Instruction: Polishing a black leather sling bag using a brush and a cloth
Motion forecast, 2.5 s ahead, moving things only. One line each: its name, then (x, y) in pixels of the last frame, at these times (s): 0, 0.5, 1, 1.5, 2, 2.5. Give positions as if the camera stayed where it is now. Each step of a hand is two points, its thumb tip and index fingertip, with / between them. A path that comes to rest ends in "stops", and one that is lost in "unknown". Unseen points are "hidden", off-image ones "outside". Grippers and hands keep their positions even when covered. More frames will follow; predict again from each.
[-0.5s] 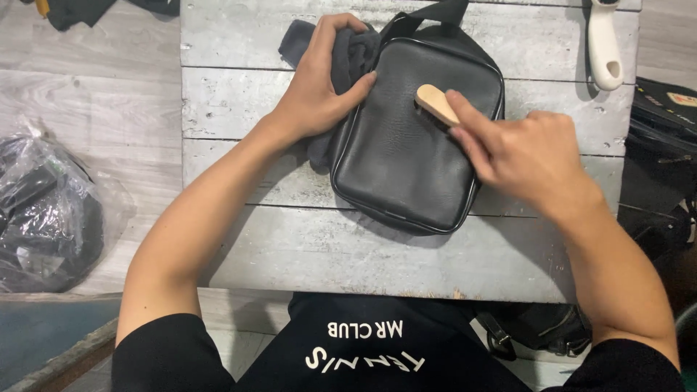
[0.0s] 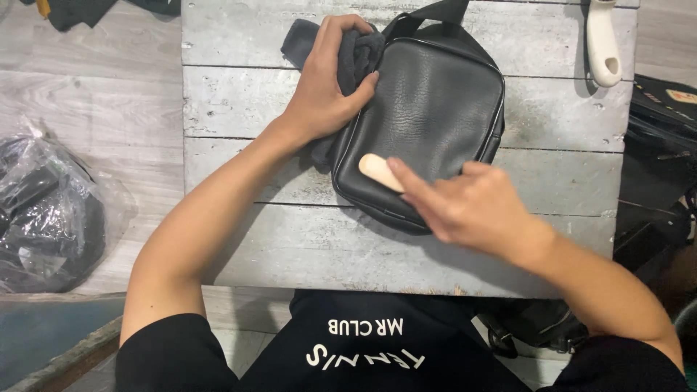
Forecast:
small wooden brush: (388, 175) (434, 128) (404, 170) (428, 101) (396, 123) (395, 138)
right hand: (413, 199)/(394, 169) (449, 161)/(433, 123) (436, 176)/(414, 141) (439, 132)/(425, 99) (419, 131)/(404, 100) (420, 151)/(400, 116)

